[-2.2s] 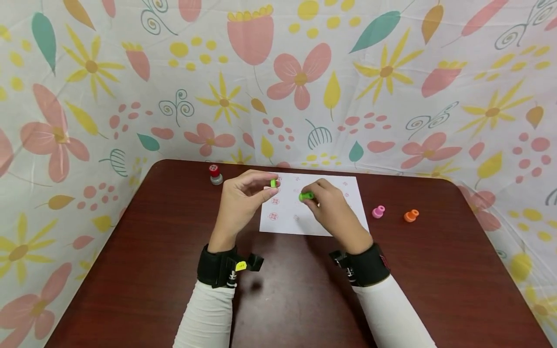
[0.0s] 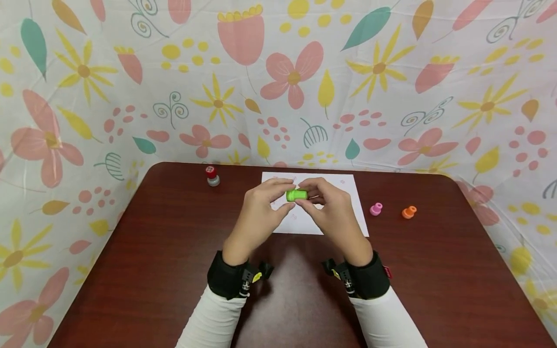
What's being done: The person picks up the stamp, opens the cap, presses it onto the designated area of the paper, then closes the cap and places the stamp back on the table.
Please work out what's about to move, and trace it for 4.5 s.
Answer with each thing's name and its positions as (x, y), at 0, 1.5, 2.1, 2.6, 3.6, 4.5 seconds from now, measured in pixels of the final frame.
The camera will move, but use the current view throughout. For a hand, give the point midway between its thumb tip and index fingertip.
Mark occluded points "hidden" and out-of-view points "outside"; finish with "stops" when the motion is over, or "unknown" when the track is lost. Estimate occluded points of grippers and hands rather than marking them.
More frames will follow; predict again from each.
green stamp: (298, 195) (247, 176) (247, 178) stops
left hand: (305, 197) (255, 178) (254, 178) (261, 175) (286, 202) (307, 230)
right hand: (306, 196) (304, 210) (305, 213) (327, 195) (370, 195) (380, 210)

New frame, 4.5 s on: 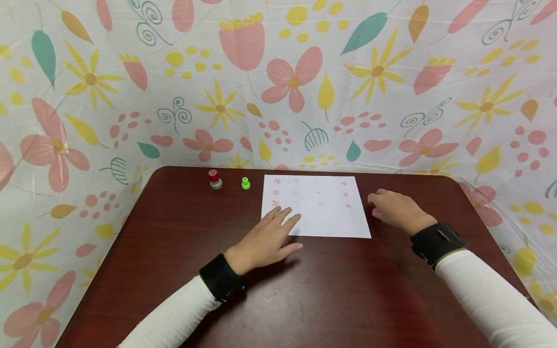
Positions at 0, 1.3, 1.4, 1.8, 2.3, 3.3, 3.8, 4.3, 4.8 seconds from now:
pink stamp: (372, 207) (358, 197) (356, 196) (336, 195) (321, 196) (316, 198) (319, 198) (319, 199) (314, 202)
pink stamp cap: hidden (352, 199) (348, 197) (328, 195) (312, 197) (306, 200) (275, 196) (246, 197) (237, 200)
left hand: (309, 231) (316, 207) (317, 204) (318, 198) (324, 198) (319, 200) (288, 196) (259, 199) (250, 201)
right hand: (381, 211) (365, 200) (362, 198) (343, 198) (328, 201) (323, 203) (324, 203) (323, 204) (319, 206)

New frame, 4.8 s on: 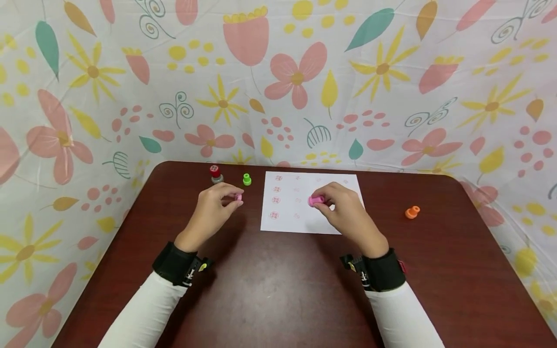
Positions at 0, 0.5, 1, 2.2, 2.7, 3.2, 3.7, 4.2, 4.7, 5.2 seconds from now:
pink stamp: (316, 201) (317, 204) (320, 207) (320, 210) (319, 211) (320, 211) (326, 193) (326, 188) (316, 192) (317, 192)
pink stamp cap: (238, 197) (235, 200) (239, 201) (258, 198) (262, 192) (262, 192) (261, 191) (268, 194) (286, 192) (305, 193)
left hand: (251, 199) (248, 202) (252, 202) (270, 199) (275, 191) (275, 191) (273, 191) (282, 194) (299, 193) (318, 194)
right hand: (321, 204) (321, 206) (327, 209) (331, 211) (330, 211) (330, 211) (331, 196) (331, 190) (323, 192) (324, 192)

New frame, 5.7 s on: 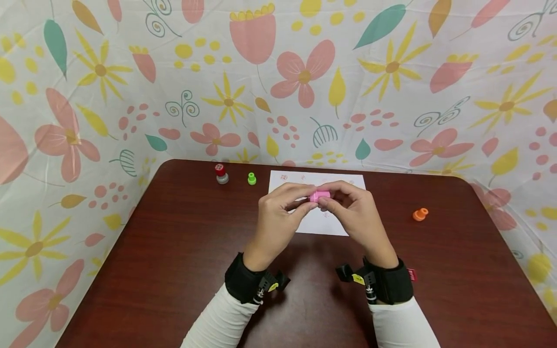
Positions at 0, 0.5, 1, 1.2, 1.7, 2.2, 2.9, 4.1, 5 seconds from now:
pink stamp: (320, 196) (315, 196) (265, 190) (246, 190) (223, 192) (218, 196) hidden (218, 198) (218, 198)
orange stamp: (420, 214) (420, 214) (420, 214) (420, 214) (420, 214) (420, 214) (420, 214) (418, 213) (403, 204)
left hand: (327, 196) (323, 197) (276, 191) (256, 190) (233, 193) (230, 193) (244, 190) (314, 231) (327, 206)
right hand: (326, 196) (323, 194) (317, 199) (318, 200) (317, 200) (315, 202) (351, 194) (424, 213) (407, 206)

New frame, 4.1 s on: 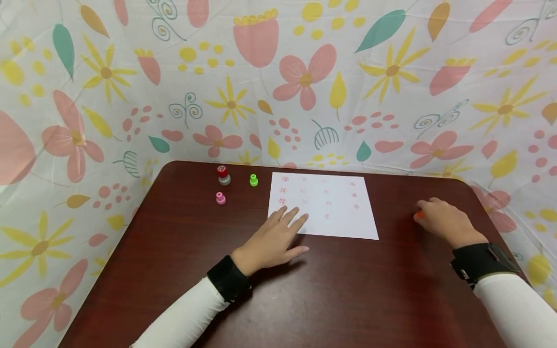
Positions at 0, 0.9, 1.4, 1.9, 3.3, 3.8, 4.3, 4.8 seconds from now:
orange stamp: (419, 215) (403, 205) (381, 193) (356, 194) (343, 199) (344, 199) (352, 198) (352, 196)
orange stamp cap: hidden (398, 206) (370, 193) (345, 194) (331, 198) (331, 198) (325, 194) (317, 190)
left hand: (316, 231) (329, 207) (336, 193) (344, 192) (344, 198) (345, 199) (338, 195) (330, 193)
right hand: (425, 214) (408, 207) (385, 196) (362, 197) (347, 203) (349, 203) (355, 200) (358, 199)

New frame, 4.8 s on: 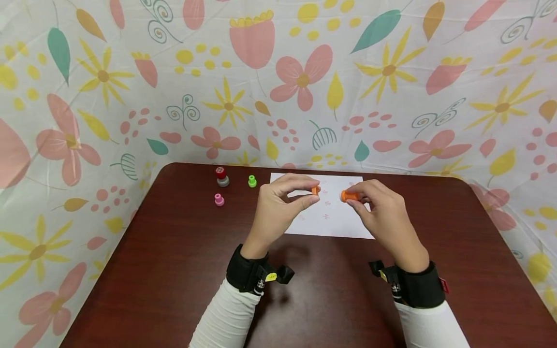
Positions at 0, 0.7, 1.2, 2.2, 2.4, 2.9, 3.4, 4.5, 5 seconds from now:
orange stamp: (349, 196) (360, 201) (358, 210) (357, 215) (355, 215) (354, 215) (355, 214) (337, 185) (328, 187)
right hand: (356, 199) (367, 204) (365, 213) (367, 216) (368, 217) (367, 217) (366, 216) (343, 187) (334, 189)

